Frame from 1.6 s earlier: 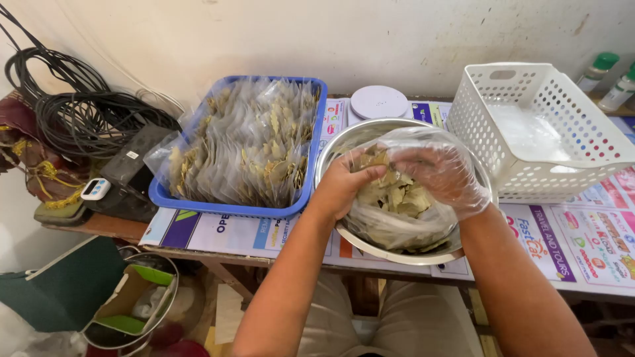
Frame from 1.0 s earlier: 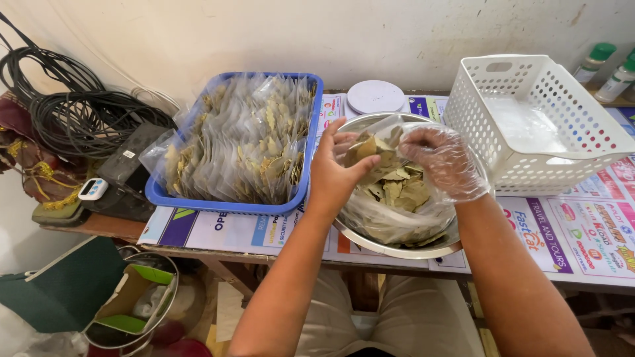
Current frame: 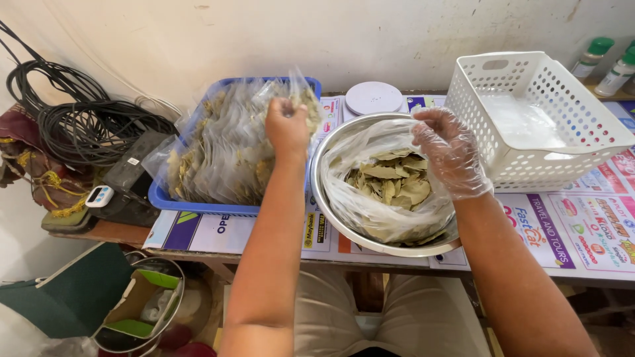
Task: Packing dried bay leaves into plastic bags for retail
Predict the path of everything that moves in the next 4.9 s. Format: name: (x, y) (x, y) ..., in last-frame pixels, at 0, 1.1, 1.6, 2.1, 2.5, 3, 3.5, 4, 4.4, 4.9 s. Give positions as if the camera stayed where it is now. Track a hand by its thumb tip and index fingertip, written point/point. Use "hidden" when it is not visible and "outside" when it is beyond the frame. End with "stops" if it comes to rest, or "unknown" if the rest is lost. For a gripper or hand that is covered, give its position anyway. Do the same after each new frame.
small clear plastic bag: (303, 102) (283, 112) (283, 111) hidden hidden hidden hidden hidden hidden hidden
small clear plastic bag: hidden hidden hidden hidden (515, 123) (536, 92) (395, 103) (372, 147) (370, 141) (383, 144)
left hand: (312, 110)/(299, 107) (289, 133)/(297, 128) (297, 121)/(299, 114) (305, 128)/(295, 117) (327, 121)/(323, 104) (415, 237)/(391, 229) (422, 266)/(394, 251) (452, 277)/(454, 229) (436, 235)/(433, 186) (328, 221)/(321, 187)
right hand: (412, 125)/(415, 115) (395, 136)/(393, 133) (396, 131)/(393, 132) (532, 105)/(516, 100) (509, 120)/(530, 123) (558, 83)/(557, 88) (459, 87)/(478, 81) (393, 137)/(384, 133) (393, 137)/(384, 130) (400, 137)/(392, 131)

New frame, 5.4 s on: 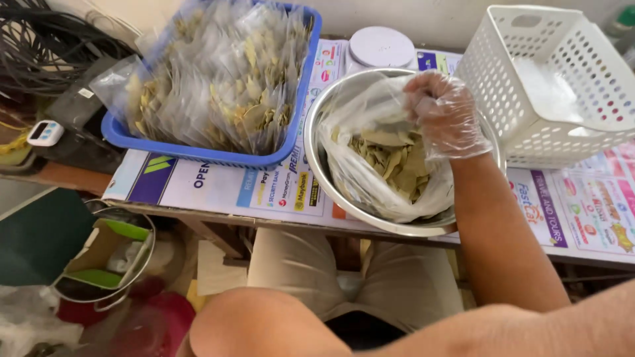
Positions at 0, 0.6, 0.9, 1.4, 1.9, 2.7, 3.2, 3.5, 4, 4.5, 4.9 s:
small clear plastic bag: (385, 107) (405, 117) (412, 105) (394, 102) (395, 101) (393, 109) (385, 115) (397, 124) (361, 102) (367, 102) (367, 103)
left hand: (500, 206)/(488, 97) (391, 136)/(389, 118) (394, 126)/(388, 126) (387, 121)/(377, 120) (373, 113)/(356, 83) (370, 101)/(367, 118) (374, 102)/(359, 88) (399, 164)/(402, 78) (385, 119)/(333, 57) (391, 123)/(343, 63) (384, 126)/(342, 68)
right hand: (414, 98)/(404, 91) (425, 99)/(422, 87) (457, 71)/(443, 74) (406, 114)/(403, 108) (437, 83)/(427, 89) (415, 94)/(417, 95) (426, 104)/(399, 99) (409, 101)/(398, 105) (376, 175)/(378, 148) (364, 174)/(365, 164) (377, 159)/(381, 129)

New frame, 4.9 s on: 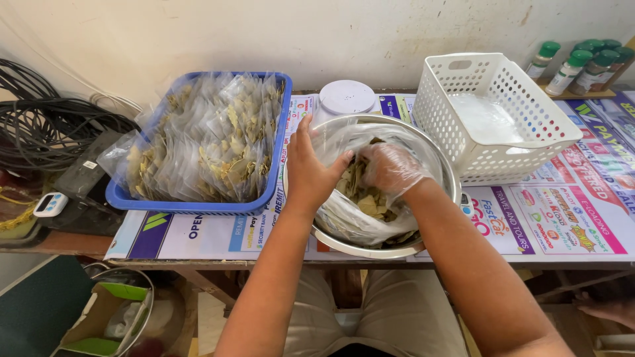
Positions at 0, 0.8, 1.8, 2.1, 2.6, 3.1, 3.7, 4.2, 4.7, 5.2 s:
small clear plastic bag: (333, 139) (334, 139) (331, 139) (328, 139) (342, 141) (354, 144) (358, 148) (353, 144) (361, 147) (361, 145)
handful of dried bay leaves: hidden hidden (356, 180) (367, 151) (384, 122) (379, 127) (363, 142) hidden hidden hidden
left hand: (351, 155)/(310, 114) (352, 157)/(313, 114) (350, 156)/(307, 113) (348, 157)/(303, 112) (346, 174)/(324, 116) (344, 180)/(347, 124) (348, 181)/(349, 126) (342, 172)/(340, 118) (347, 178)/(353, 125) (359, 167)/(357, 132)
right hand: (354, 185)/(355, 158) (343, 189)/(355, 164) (350, 191)/(349, 179) (353, 162)/(358, 151) (386, 136)/(382, 110) (379, 139)/(381, 107) (370, 138)/(373, 130) (395, 119)/(390, 110) (373, 134)/(369, 128) (413, 113)/(383, 110)

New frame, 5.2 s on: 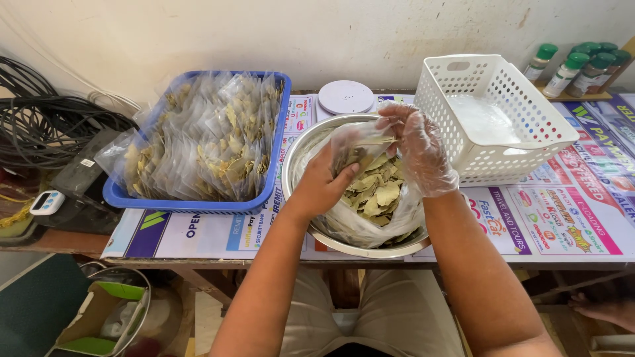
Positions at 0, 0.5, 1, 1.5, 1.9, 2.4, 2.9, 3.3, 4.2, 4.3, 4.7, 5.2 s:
small clear plastic bag: (359, 145) (360, 147) (337, 139) (340, 148) (344, 153) (347, 160) (347, 152) (342, 153) (309, 135) (312, 135) stops
handful of dried bay leaves: hidden hidden hidden hidden hidden hidden hidden hidden hidden hidden (360, 190) (377, 135)
left hand: (357, 167)/(356, 132) (355, 173)/(338, 128) (337, 148)/(330, 129) (338, 151)/(339, 144) (345, 150)/(348, 153) (344, 143)/(354, 154) (334, 148)/(342, 138) (352, 159)/(355, 159) (304, 135)/(309, 129) (306, 134)/(311, 128) (314, 136)/(315, 127) (308, 136)/(313, 131)
right hand: (412, 113)/(381, 111) (379, 122)/(384, 126) (365, 131)/(366, 129) (372, 132)/(360, 132) (361, 133)/(353, 128) (353, 146)/(348, 134) (371, 130)/(362, 123) (370, 135)/(366, 127) (369, 159)/(366, 152) (360, 189)/(355, 170) (367, 211)/(354, 186) (360, 137)/(366, 135)

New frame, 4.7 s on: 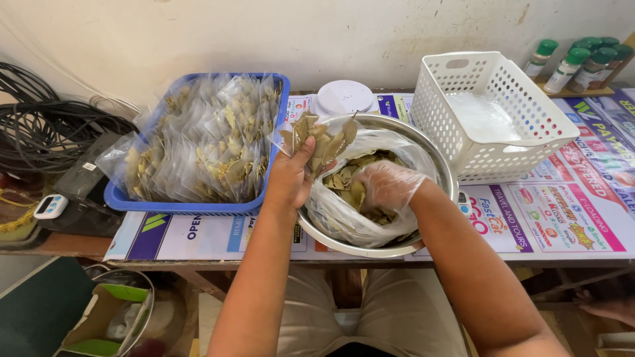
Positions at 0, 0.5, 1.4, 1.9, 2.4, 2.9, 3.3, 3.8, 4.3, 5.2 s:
small clear plastic bag: (316, 139) (315, 137) (327, 143) (345, 150) (343, 148) (323, 133) (337, 143) (323, 141) (326, 140) (368, 151)
handful of dried bay leaves: (361, 188) (377, 133) (381, 126) (378, 136) (380, 131) hidden hidden hidden hidden hidden
left hand: (314, 135)/(314, 125) (308, 134)/(312, 129) (324, 139)/(327, 135) (350, 151)/(349, 144) (344, 147)/(344, 139) (316, 138)/(313, 124) (344, 151)/(339, 135) (331, 145)/(323, 129) (330, 144)/(320, 128) (339, 156)/(336, 137)
right hand: (368, 209)/(355, 185) (359, 135)/(366, 133) (373, 116)/(380, 117) (372, 124)/(373, 121) (381, 127)/(381, 118) (393, 121)/(390, 111) (354, 149)/(351, 143) (404, 120)/(391, 131) (385, 122)/(387, 119) (389, 115)/(392, 109)

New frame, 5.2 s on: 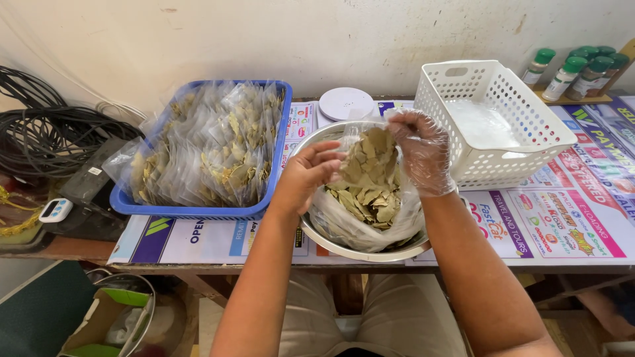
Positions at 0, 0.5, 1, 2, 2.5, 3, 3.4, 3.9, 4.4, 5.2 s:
small clear plastic bag: (367, 157) (361, 166) (339, 153) (255, 119) hidden hidden hidden hidden hidden hidden
small clear plastic bag: hidden hidden hidden hidden hidden (470, 119) (473, 113) (485, 87) (356, 103) (314, 108)
left hand: (338, 162)/(335, 143) (357, 178)/(355, 155) (341, 160)/(341, 148) (272, 129)/(275, 102) (275, 134)/(281, 126) (283, 137)/(282, 125) (284, 138)/(281, 125) (289, 116)/(285, 94) (344, 126)/(353, 122) (326, 122)/(324, 139)
right hand: (387, 122)/(390, 115) (367, 144)/(368, 139) (393, 122)/(397, 114) (381, 127)/(377, 126) (413, 110)/(410, 105) (457, 142)/(460, 131) (485, 115)/(489, 105) (509, 76)/(509, 77) (387, 113)/(384, 114) (348, 145)/(348, 145)

